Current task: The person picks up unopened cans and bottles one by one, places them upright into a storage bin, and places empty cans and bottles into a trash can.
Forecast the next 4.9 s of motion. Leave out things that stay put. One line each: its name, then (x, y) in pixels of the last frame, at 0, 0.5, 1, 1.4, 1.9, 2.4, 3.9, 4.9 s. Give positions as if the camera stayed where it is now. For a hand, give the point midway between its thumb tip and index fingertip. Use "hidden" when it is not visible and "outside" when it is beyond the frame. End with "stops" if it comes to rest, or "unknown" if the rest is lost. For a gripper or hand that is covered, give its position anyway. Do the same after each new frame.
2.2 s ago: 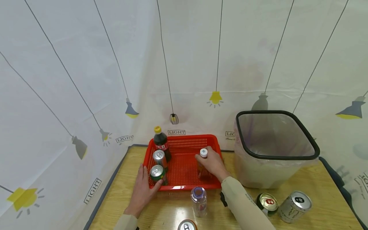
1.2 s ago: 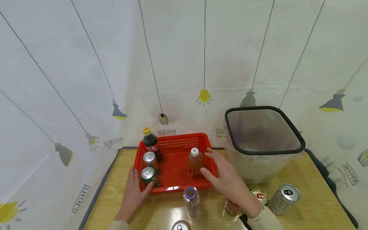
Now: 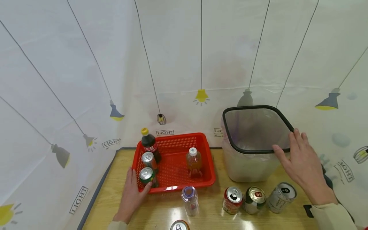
clear plastic bottle with purple neck: (190, 200) (190, 200) (190, 200) (190, 200) (190, 199) (190, 198) (251, 124) hidden
left hand: (146, 172) (143, 169) (162, 174) (184, 180) (197, 193) (197, 190) (253, 117) (254, 136)

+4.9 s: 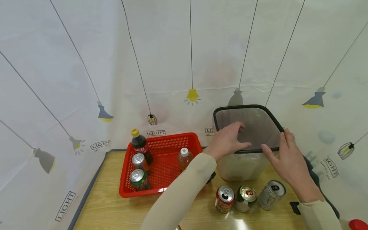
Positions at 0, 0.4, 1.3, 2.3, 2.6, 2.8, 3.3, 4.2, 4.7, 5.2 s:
orange soda can: (178, 228) (178, 228) (178, 228) (178, 228) (178, 228) (178, 228) (178, 228) (172, 224) (178, 216) (190, 195)
left hand: (245, 135) (242, 138) (204, 161) (178, 197) (177, 208) (174, 212) unknown

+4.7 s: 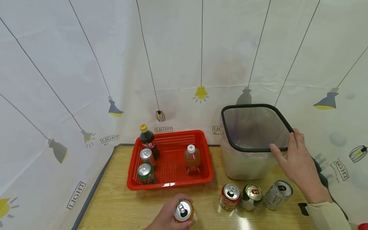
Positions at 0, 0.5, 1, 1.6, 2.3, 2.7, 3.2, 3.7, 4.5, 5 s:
orange soda can: (185, 211) (198, 191) (215, 154) (244, 127) (249, 126) (244, 129) (244, 132) (233, 139) hidden hidden
left hand: (193, 205) (205, 186) (221, 152) (246, 124) (251, 123) (246, 128) (248, 128) (240, 130) (217, 164) (224, 188)

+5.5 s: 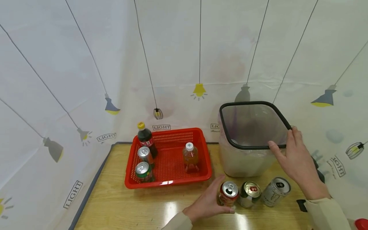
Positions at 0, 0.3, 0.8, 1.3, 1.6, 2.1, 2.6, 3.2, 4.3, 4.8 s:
red soda can: (228, 194) (229, 193) (231, 194) (230, 194) (230, 194) (230, 193) (238, 179) (249, 137) (243, 130) (237, 142)
left hand: (229, 188) (231, 184) (234, 187) (233, 188) (233, 189) (235, 189) (245, 175) (253, 134) (243, 129) (243, 127)

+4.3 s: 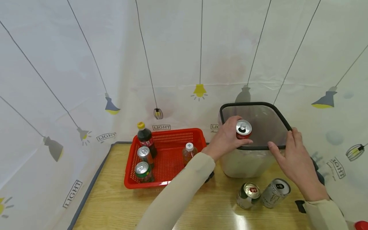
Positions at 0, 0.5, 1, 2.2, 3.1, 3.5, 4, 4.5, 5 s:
red soda can: (243, 130) (236, 142) stops
left hand: (243, 130) (243, 128) (234, 132) (207, 166) (164, 172) (142, 170) (134, 169) (137, 169) unknown
right hand: (276, 137) (276, 137) (276, 137) (277, 136) (289, 151) (288, 158) (288, 168) (275, 174) (273, 178)

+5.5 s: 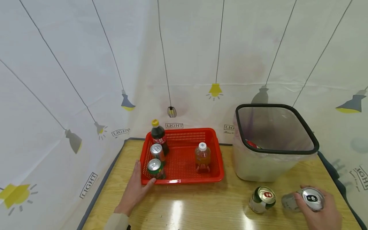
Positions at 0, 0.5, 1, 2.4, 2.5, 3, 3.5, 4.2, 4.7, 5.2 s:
tall silver energy drink can: (304, 200) (299, 202) (274, 195) (174, 154) (173, 153) (171, 154) (172, 156) (176, 157) stops
right hand: (295, 185) (284, 187) (263, 185) (169, 146) (168, 147) (168, 148) (171, 148) (185, 162) (219, 178) (256, 180)

